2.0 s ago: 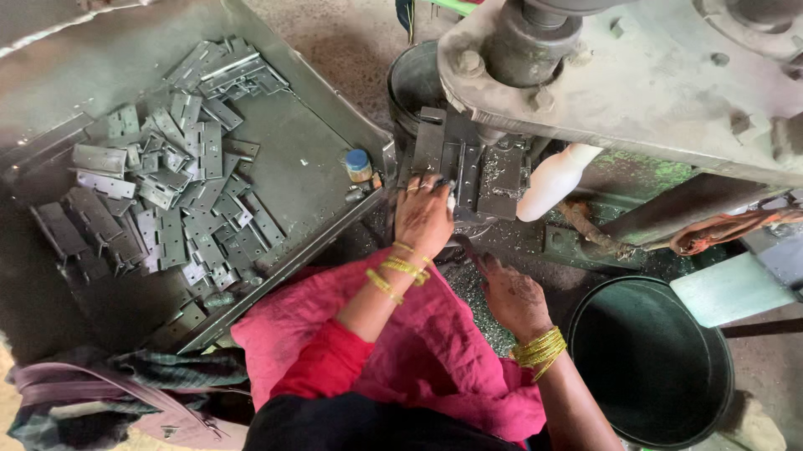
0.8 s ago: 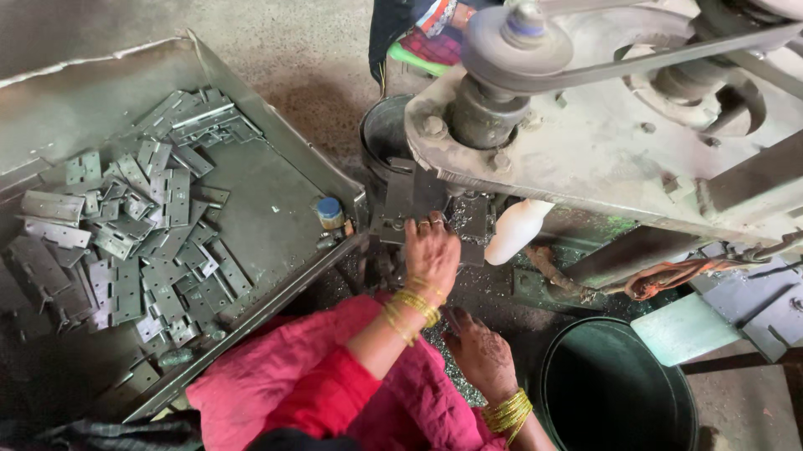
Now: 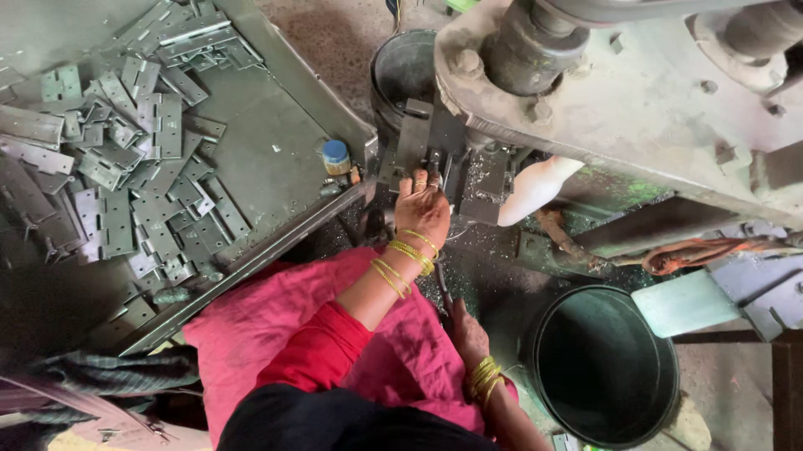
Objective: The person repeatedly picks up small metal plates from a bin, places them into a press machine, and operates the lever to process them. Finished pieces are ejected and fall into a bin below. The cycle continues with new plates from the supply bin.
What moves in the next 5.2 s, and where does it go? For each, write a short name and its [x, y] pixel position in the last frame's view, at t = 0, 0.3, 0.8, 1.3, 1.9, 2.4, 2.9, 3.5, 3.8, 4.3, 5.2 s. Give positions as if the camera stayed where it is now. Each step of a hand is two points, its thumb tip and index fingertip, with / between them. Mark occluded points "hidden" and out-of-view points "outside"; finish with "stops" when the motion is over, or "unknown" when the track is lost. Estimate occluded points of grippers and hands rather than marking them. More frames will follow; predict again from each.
metal press lever: [445, 297] [449, 293] [441, 297] [446, 296] [456, 305] [491, 292] [491, 292] [491, 292] [491, 292] [475, 241] [462, 270]
steel hinge plate: [442, 185] [443, 183] [441, 165] [449, 147] [444, 154] stops
left hand: [431, 205]/[429, 195] [434, 209]/[430, 193] [437, 202]/[432, 190] [435, 196]/[432, 183] [385, 227]/[385, 197] [231, 222]/[174, 211] [229, 223]/[176, 219] [224, 218]/[170, 210] [238, 211]/[188, 199] [217, 174]/[160, 164] [239, 183]/[196, 163]
right hand: [447, 315]/[460, 301] [448, 313]/[457, 303] [446, 314]/[456, 307] [451, 317]/[458, 304] [457, 319]/[467, 295] [563, 245]/[570, 228] [527, 238]/[518, 229] [429, 315]/[406, 294] [410, 308]/[391, 283] [483, 242]/[480, 238] [487, 288]/[485, 278]

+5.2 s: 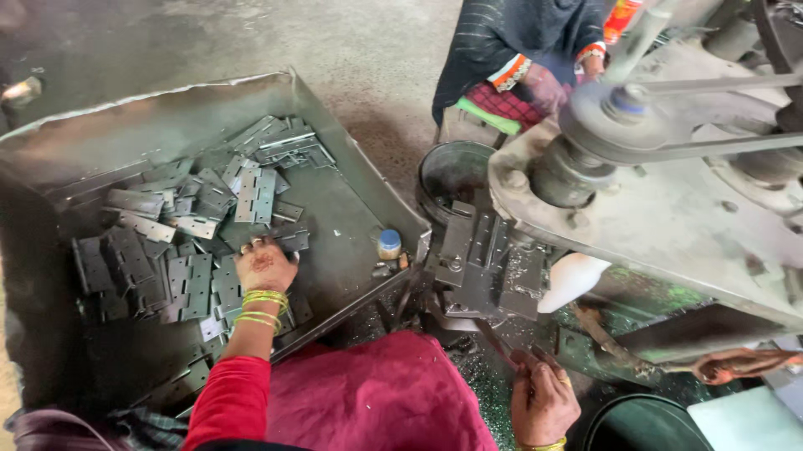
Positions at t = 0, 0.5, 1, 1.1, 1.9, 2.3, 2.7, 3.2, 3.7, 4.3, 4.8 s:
metal press lever: [499, 348] [503, 355] [497, 355] [492, 350] [494, 342] [492, 341] [521, 341] [494, 317] [481, 341] [476, 361] [474, 357]
steel hinge plate: hidden hidden [252, 244] [268, 248] [420, 220] [443, 299] [453, 365] [475, 261] [470, 262] [468, 267] [470, 250]
left hand: [301, 254]/[268, 236] [288, 249]/[265, 248] [256, 265]/[241, 263] [266, 259]/[255, 260] [411, 219]/[400, 214] [434, 290]/[429, 286] [449, 393]/[434, 335] [442, 292]/[453, 272] [460, 296]/[462, 281] [456, 293]/[455, 286] [459, 283]/[457, 283]
right hand: [529, 365]/[526, 355] [527, 388]/[526, 373] [521, 378]/[520, 373] [517, 376]/[517, 371] [512, 374]/[512, 366] [489, 364]/[500, 337] [453, 366]/[445, 354] [508, 314]/[516, 311] [498, 363]/[499, 344] [473, 391]/[484, 386] [471, 389]/[481, 388]

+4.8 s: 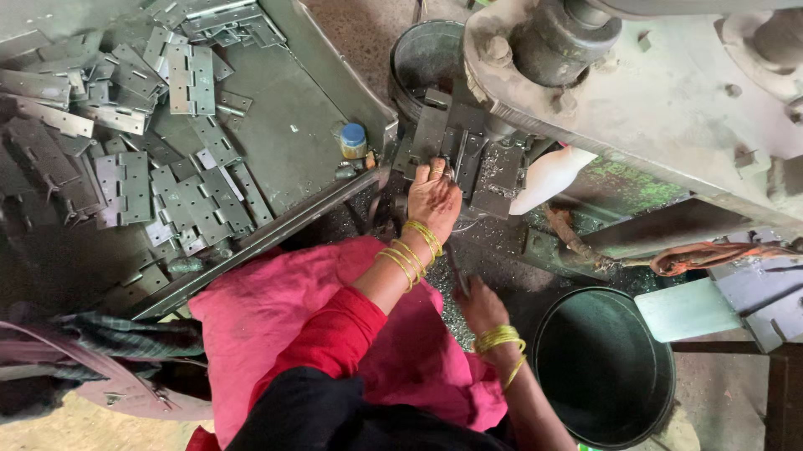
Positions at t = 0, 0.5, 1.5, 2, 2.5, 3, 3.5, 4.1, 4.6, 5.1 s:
metal press lever: [457, 269] [446, 285] [460, 293] [485, 286] [485, 279] [451, 283] [447, 291] [458, 284] [443, 279] [451, 290]
steel hinge plate: [459, 159] [458, 136] [469, 131] [465, 182] [455, 196] [460, 173] [456, 169] [459, 159] [461, 134] [465, 139]
left hand: [446, 195]/[444, 196] [446, 176]/[445, 165] [458, 161]/[452, 149] [471, 204]/[467, 191] [447, 223]/[443, 208] [447, 198]/[442, 180] [446, 190]/[440, 164] [445, 193]/[441, 174] [450, 176]/[446, 151] [449, 171]/[444, 147]
right hand: [452, 299]/[462, 297] [451, 304]/[460, 295] [460, 305]/[472, 295] [505, 265]/[509, 253] [497, 259]/[501, 248] [448, 309]/[461, 306] [449, 304]/[460, 304] [443, 303]/[454, 302] [446, 296]/[457, 292] [447, 308]/[459, 309]

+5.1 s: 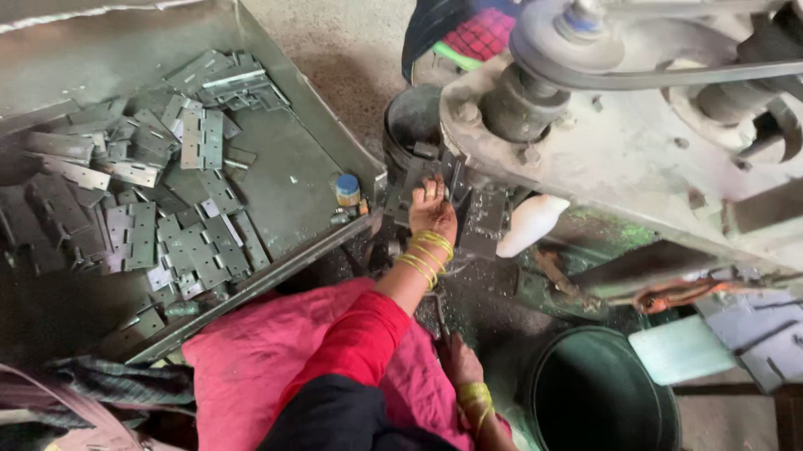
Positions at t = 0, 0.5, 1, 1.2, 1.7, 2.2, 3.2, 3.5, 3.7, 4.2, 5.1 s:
metal press lever: [442, 319] [437, 319] [434, 317] [451, 315] [441, 288] [449, 286] [432, 321] [436, 317] [432, 321] [438, 309] [445, 317]
steel hinge plate: [220, 192] [220, 192] [220, 192] [220, 192] [221, 176] [297, 220] [436, 206] [436, 203] [437, 197] [442, 175] [433, 220]
steel hinge plate: [202, 139] [202, 139] [202, 139] [202, 139] [213, 127] [265, 137] stops
left hand: [437, 206]/[432, 185] [441, 201]/[435, 181] [441, 207]/[442, 185] [371, 234]/[369, 215] [231, 183]/[228, 178] [293, 221]/[277, 216] [424, 240]/[427, 229] [428, 231]/[424, 234] [430, 233]/[427, 234] [431, 223]/[428, 220] [424, 262]/[421, 233]
right hand: [439, 338]/[451, 340] [438, 340]/[451, 340] [435, 341]/[445, 337] [474, 305]/[484, 295] [466, 286]/[468, 279] [459, 286]/[463, 276] [431, 338]/[443, 336] [433, 341]/[445, 343] [426, 344]/[437, 345] [429, 339]/[438, 341] [459, 318]/[467, 296]

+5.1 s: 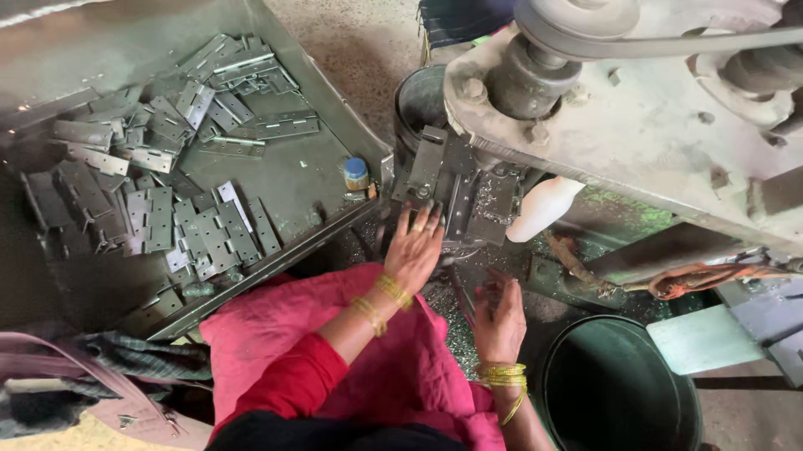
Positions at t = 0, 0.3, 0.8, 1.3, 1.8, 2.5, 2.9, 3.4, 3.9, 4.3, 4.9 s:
metal press lever: [464, 301] [461, 297] [465, 297] [456, 301] [461, 304] [454, 308] [432, 288] [479, 263] [479, 263] [479, 263] [458, 289]
steel hinge plate: [454, 204] [462, 185] [461, 204] [455, 194] [470, 168] [469, 157] [467, 167] stops
steel hinge plate: [236, 232] [236, 232] [236, 232] [236, 232] [236, 232] [236, 232] [236, 232] [236, 232] [236, 232] [225, 215] [245, 202]
left hand: [444, 247]/[442, 217] [478, 209]/[476, 191] [451, 226]/[446, 205] [447, 220]/[444, 200] [453, 202]/[452, 182] [443, 191]/[441, 167] [282, 243]/[253, 220] [275, 227]/[237, 213] [270, 234]/[228, 212] [242, 239]/[213, 224] [215, 232]/[213, 215]
right hand: [479, 303]/[487, 281] [479, 293]/[483, 275] [453, 313]/[468, 300] [447, 328]/[461, 325] [447, 328]/[457, 330] [444, 332]/[453, 334] [429, 305]/[438, 282] [358, 348]/[350, 343] [363, 372]/[362, 359] [370, 328]/[373, 316] [451, 312]/[465, 279]

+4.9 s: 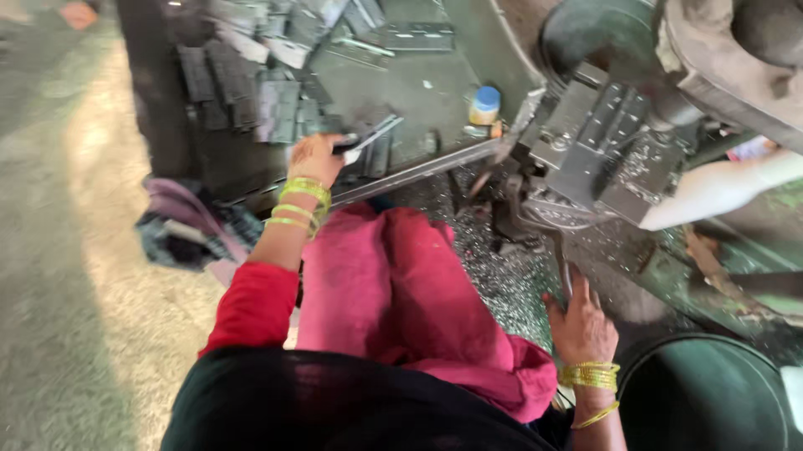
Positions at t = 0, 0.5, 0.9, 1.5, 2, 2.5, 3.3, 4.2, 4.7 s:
metal press lever: [563, 273] [576, 285] [577, 287] [584, 289] [578, 275] [561, 296] [555, 296] [562, 293] [567, 300]
steel hinge plate: [370, 134] [368, 159] [348, 124] [576, 80] [602, 176] [604, 178] [616, 153] [643, 123] [651, 114]
left hand: [340, 156]/[341, 140] [368, 166]/[344, 139] [362, 151]/[343, 139] [555, 141]/[581, 124] [583, 228]/[610, 202] [586, 197]/[591, 186] [592, 184]/[591, 183] [612, 159]/[613, 139] [619, 150]/[618, 130]
right hand: [548, 294]/[575, 265] [559, 306]/[589, 280] [556, 306]/[590, 282] [561, 302]/[594, 279] [555, 300]/[592, 269] [558, 306]/[573, 311] [553, 315]/[566, 322] [550, 315]/[563, 322] [554, 313]/[574, 312]

